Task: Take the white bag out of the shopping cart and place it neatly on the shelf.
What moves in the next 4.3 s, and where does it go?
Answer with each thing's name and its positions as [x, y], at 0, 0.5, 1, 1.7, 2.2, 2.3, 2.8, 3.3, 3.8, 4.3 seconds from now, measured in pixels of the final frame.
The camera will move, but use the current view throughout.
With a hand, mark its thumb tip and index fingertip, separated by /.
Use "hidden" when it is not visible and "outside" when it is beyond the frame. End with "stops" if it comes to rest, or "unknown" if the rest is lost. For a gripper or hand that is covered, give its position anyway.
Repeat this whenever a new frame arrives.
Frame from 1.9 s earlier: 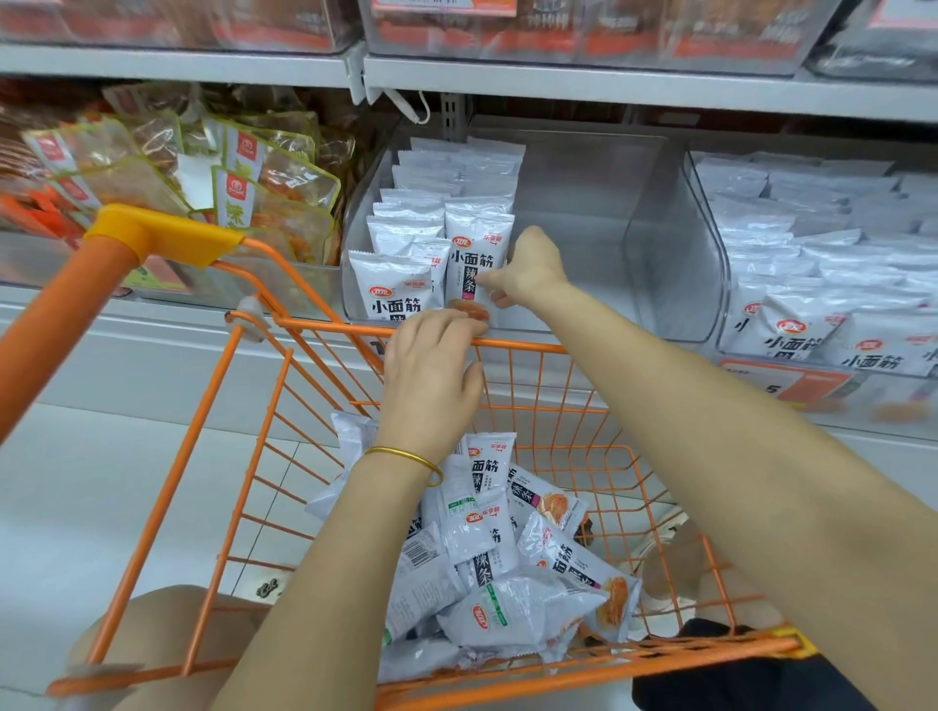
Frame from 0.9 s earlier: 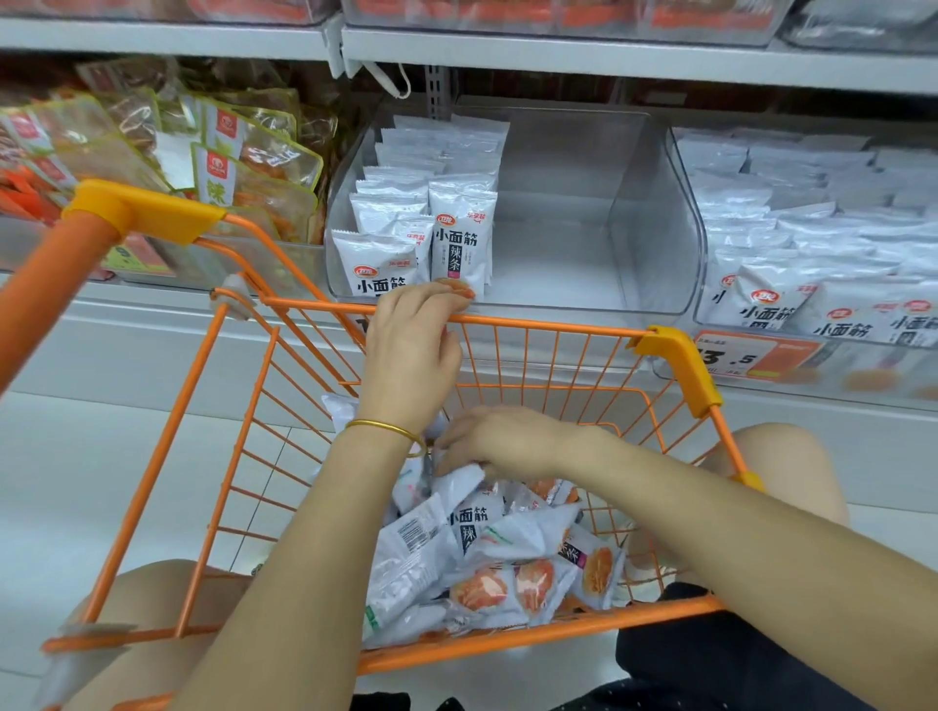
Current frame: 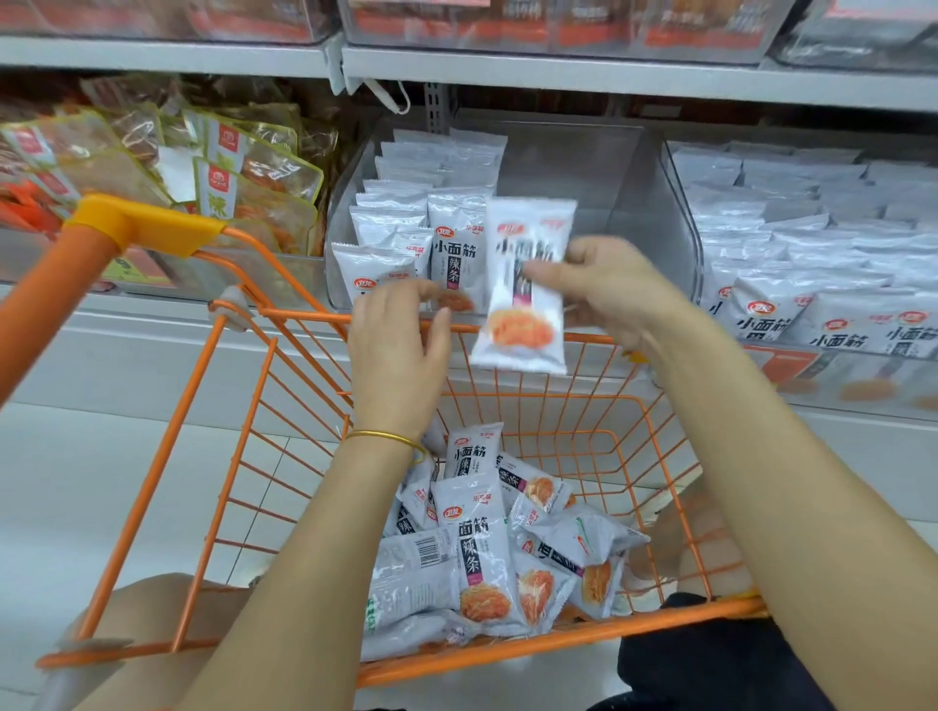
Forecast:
white snack bag: [525, 286] [461, 266] [458, 267] [458, 267] [458, 267] [458, 267] hidden hidden hidden hidden
white snack bag: [476, 550] [476, 550] [476, 550] [498, 494] [492, 379] [499, 333] [470, 266] [463, 281] stops
white snack bag: [472, 456] [472, 456] [472, 456] [472, 456] [472, 456] [472, 456] [472, 456] [472, 456] [469, 477] [502, 459]
left hand: [442, 308]/[436, 289] [451, 326]/[428, 285] [431, 327]/[424, 295] [482, 326]/[483, 322] [474, 312]/[475, 321] [451, 298]/[460, 302] [430, 335]/[443, 315] [429, 334]/[442, 314] [439, 337]/[454, 316] [428, 331]/[445, 314]
right hand: [519, 275]/[522, 273] [458, 280]/[483, 250] [484, 262]/[511, 239] [499, 443]/[503, 432] [497, 367]/[488, 352] [505, 320]/[502, 311] [474, 279]/[484, 258] [484, 281]/[515, 251] [474, 450]/[496, 470] [497, 448]/[489, 435]

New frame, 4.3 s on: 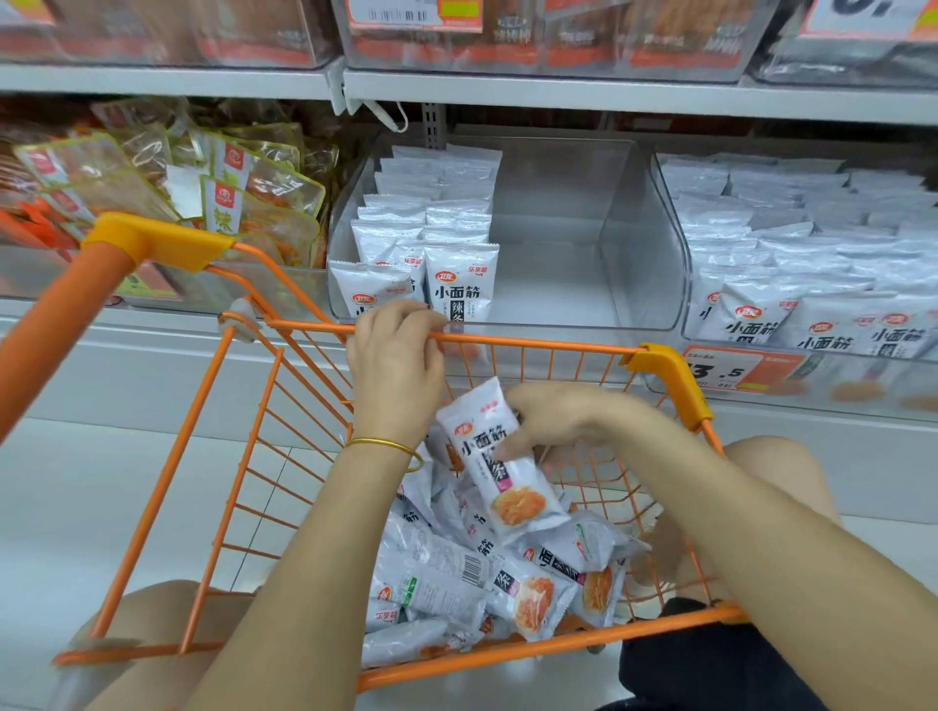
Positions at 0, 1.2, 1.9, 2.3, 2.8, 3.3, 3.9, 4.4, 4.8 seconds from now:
white snack bag: [500, 462] [454, 303] [463, 291] stops
white snack bag: [594, 542] [594, 542] [594, 542] [601, 542] [583, 485] [559, 393] [559, 300] [540, 221] [521, 194]
left hand: [427, 338]/[443, 323] [408, 344]/[418, 318] [434, 335]/[441, 319] [465, 354]/[485, 338] [504, 358]/[518, 344] [569, 421]/[543, 380] [550, 349]/[511, 299] [504, 380]/[519, 304] [497, 368]/[523, 299]
right hand: [495, 453]/[487, 440] [459, 319]/[475, 313] [498, 312]/[524, 308] [549, 547]/[541, 497] [565, 449]/[585, 452] [552, 344]/[555, 354] [543, 300]/[541, 300] [533, 233]/[538, 230] [533, 210]/[547, 194]

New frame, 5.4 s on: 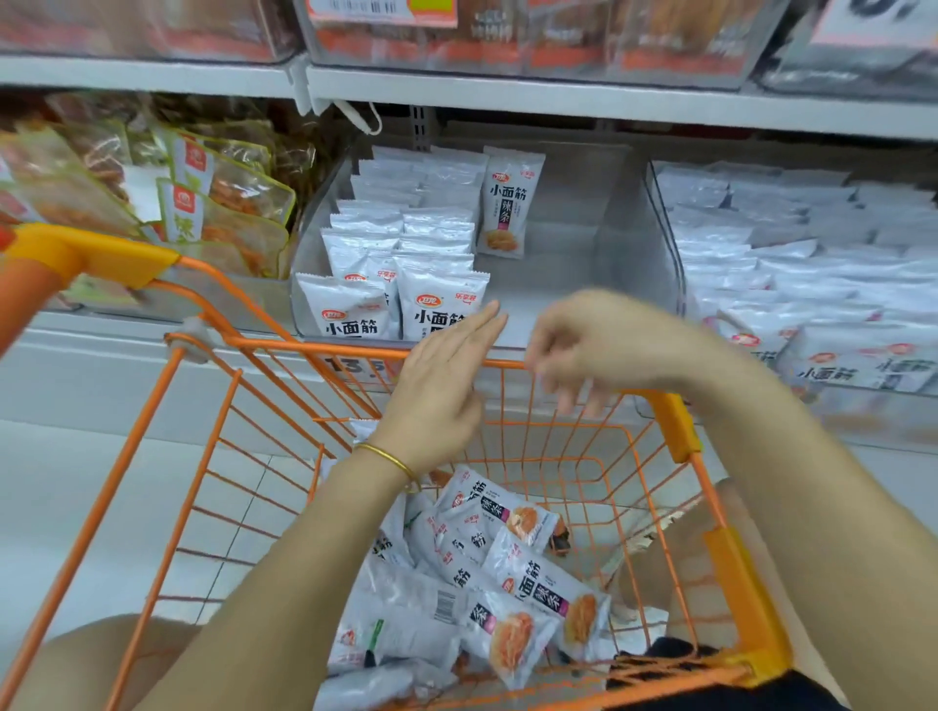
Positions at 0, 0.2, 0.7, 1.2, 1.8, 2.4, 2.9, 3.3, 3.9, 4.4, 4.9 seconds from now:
white snack bag: [500, 507] [500, 507] [479, 505] [488, 496] [567, 304] [515, 223] [507, 207] [501, 217] stops
white snack bag: [548, 592] [548, 592] [548, 592] [548, 592] [548, 592] [548, 592] [548, 592] [548, 592] [537, 516] [519, 405] [532, 231]
left hand: [468, 394]/[501, 313] [472, 393]/[504, 330] [460, 405]/[495, 361] [458, 405]/[492, 366] [471, 370]/[487, 340] [476, 385]/[503, 340] [471, 392]/[505, 340] [470, 399]/[504, 344] [517, 384]/[505, 352] [507, 344]/[507, 331] [461, 368]/[493, 327]
right hand: [542, 366]/[533, 371] [506, 500]/[507, 484] [495, 570]/[487, 476] [494, 518]/[513, 521] [564, 305]/[558, 311] [487, 244]/[507, 232] [497, 234]/[524, 219] [531, 459]/[530, 460] [540, 471]/[538, 462] [525, 401]/[519, 382] [515, 268]/[531, 247]

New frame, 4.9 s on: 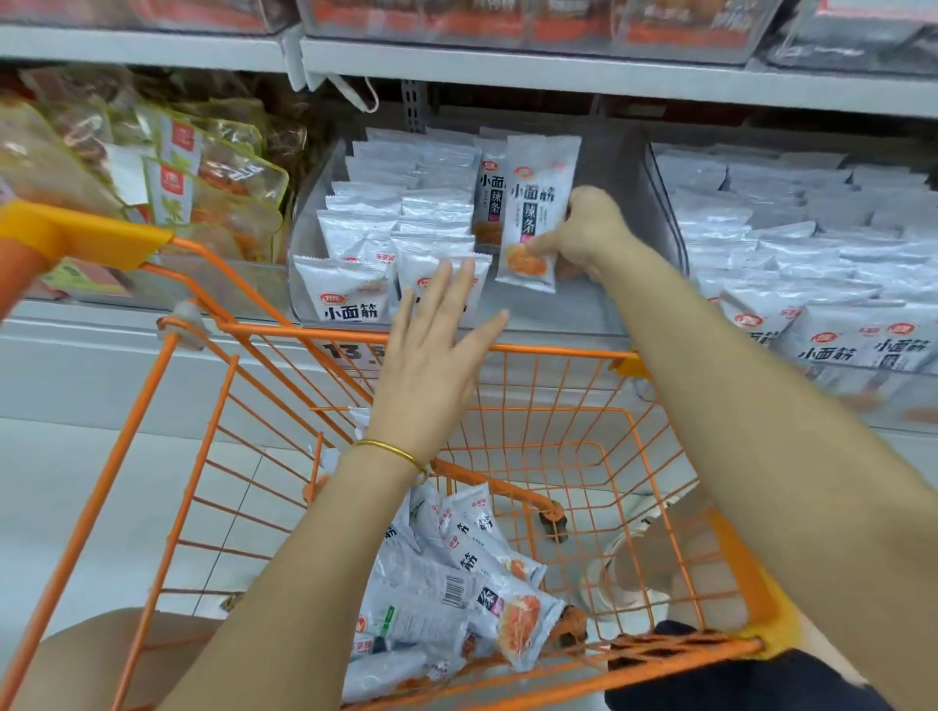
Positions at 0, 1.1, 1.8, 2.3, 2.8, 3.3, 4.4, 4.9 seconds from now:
white snack bag: [535, 213] [504, 204] [504, 204] [504, 204] [504, 204] hidden hidden hidden
white snack bag: [506, 611] [506, 611] [526, 627] [600, 428] [523, 239] [499, 217] [506, 221] [506, 221]
white snack bag: hidden hidden hidden [472, 465] [472, 465] [472, 465] [471, 459] [550, 385]
left hand: [464, 353]/[497, 311] [465, 352]/[492, 313] [482, 364]/[503, 331] [458, 337]/[472, 291] [475, 350]/[488, 300] [475, 363]/[488, 303] [449, 355]/[467, 313] [576, 405]/[548, 349]
right hand: [517, 251]/[533, 229] [532, 277]/[537, 268] [489, 619]/[516, 579] [597, 442]/[588, 426] [502, 273]/[517, 250] [489, 242]/[515, 218] [490, 462]/[497, 469] [565, 352]/[568, 362]

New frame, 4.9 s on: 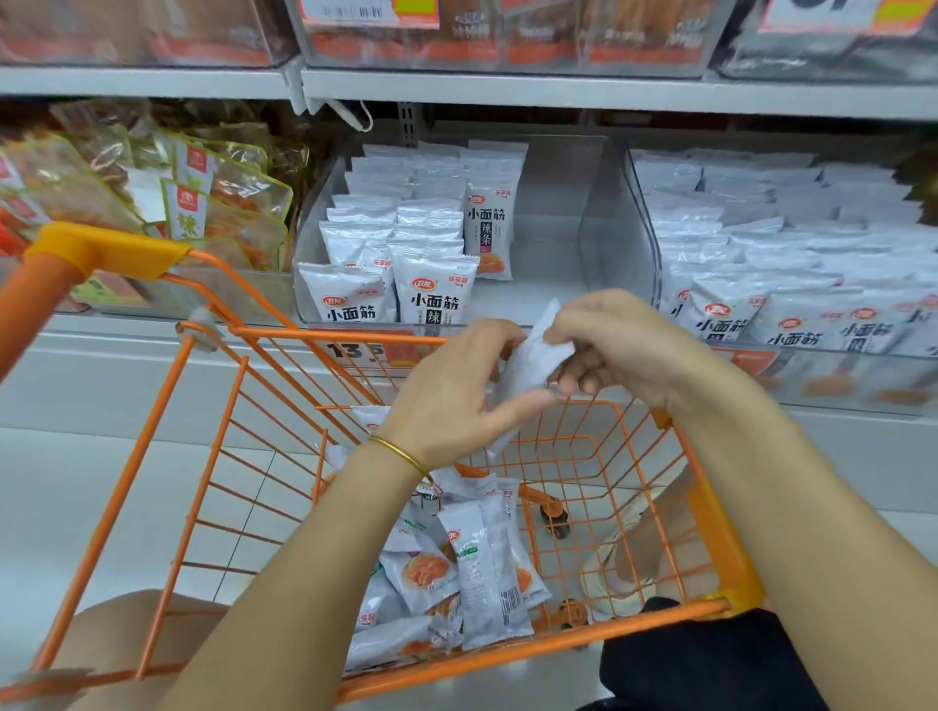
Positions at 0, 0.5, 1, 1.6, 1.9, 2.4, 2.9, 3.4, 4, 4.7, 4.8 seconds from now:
white snack bag: [528, 371] [482, 348] [467, 363] [520, 237] [497, 242] [488, 239] stops
white snack bag: [487, 569] [487, 569] [487, 569] [487, 569] [487, 569] [487, 569] [487, 569] [499, 536] [489, 368] [501, 306] [535, 234]
left hand: [552, 388]/[529, 341] [485, 322]/[486, 295] [454, 285]/[450, 287] [463, 346]/[466, 298] [462, 348]/[466, 301] [464, 349]/[468, 301] [460, 354]/[469, 314] [484, 345]/[487, 323] [509, 343]/[498, 305] [449, 275]/[427, 270] [439, 284]/[410, 253]
right hand: [543, 342]/[545, 350] [501, 337]/[492, 344] [471, 386]/[463, 368] [504, 268]/[520, 251] [495, 258]/[502, 243] [487, 255]/[512, 240] [502, 430]/[509, 430] [501, 490]/[510, 486] [533, 269]/[536, 308] [506, 333]/[499, 326] [528, 273]/[522, 262]

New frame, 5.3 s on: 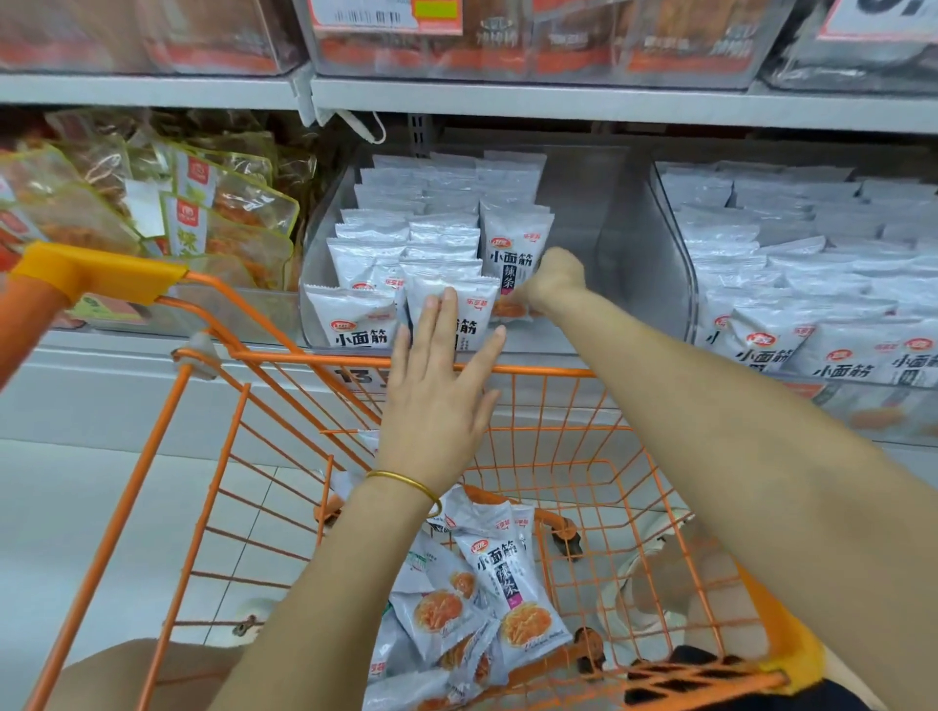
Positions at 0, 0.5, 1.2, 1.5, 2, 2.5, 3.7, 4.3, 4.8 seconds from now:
white snack bag: [511, 592] [511, 592] [518, 614] [561, 594] [537, 447] [536, 268] [514, 286] stops
white snack bag: [516, 522] [516, 522] [516, 522] [516, 522] [516, 522] [516, 522] [510, 575] [540, 543] [515, 422]
left hand: [488, 384]/[493, 324] [487, 386]/[493, 328] [483, 384]/[505, 354] [494, 385]/[508, 354] [513, 341]/[508, 348] [494, 389]/[506, 347] [482, 394]/[505, 359] [510, 369]/[510, 351] [500, 340]/[476, 376]
right hand: [500, 292]/[518, 282] [519, 288]/[546, 273] [494, 579]/[505, 520] [523, 553]/[529, 517] [527, 426]/[523, 401] [531, 294]/[535, 266] [502, 539]/[505, 501] [527, 506]/[527, 487] [521, 381]/[521, 370]

